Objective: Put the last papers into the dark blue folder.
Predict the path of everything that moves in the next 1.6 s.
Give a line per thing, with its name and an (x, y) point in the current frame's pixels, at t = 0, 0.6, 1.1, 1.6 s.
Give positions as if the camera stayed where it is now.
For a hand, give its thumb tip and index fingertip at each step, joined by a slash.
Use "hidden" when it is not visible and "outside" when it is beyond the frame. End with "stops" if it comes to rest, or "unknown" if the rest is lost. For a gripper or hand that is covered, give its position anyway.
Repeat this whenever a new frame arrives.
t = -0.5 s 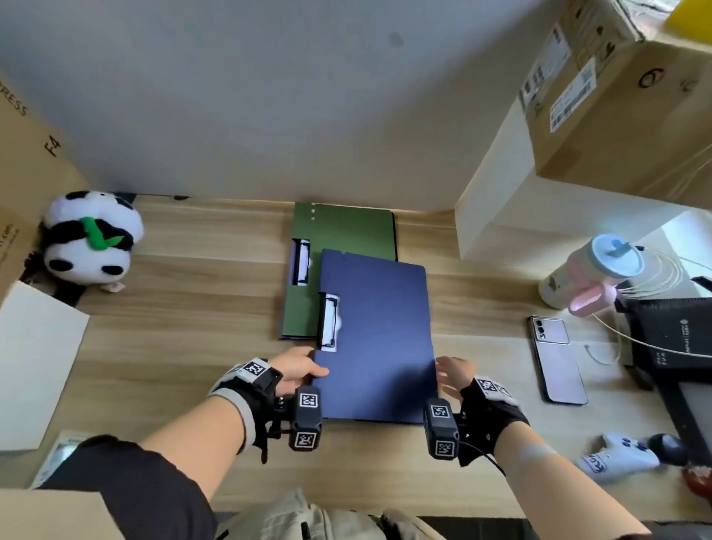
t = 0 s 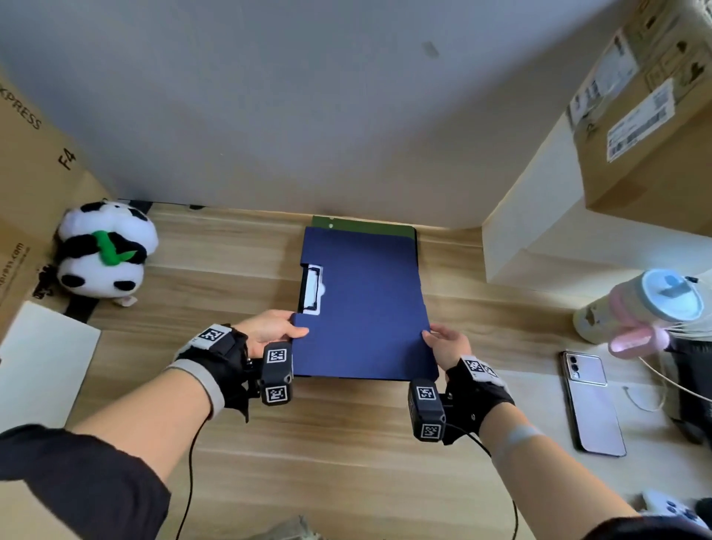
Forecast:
dark blue clipboard folder: (363, 303) (360, 289) (361, 288) (347, 285)
left hand: (302, 335)/(312, 326) (307, 323)/(296, 319) (312, 313)/(307, 288) (298, 307)/(295, 280)
right hand: (424, 337)/(424, 331) (416, 325)/(418, 315) (412, 310)/(421, 302) (395, 309)/(406, 301)

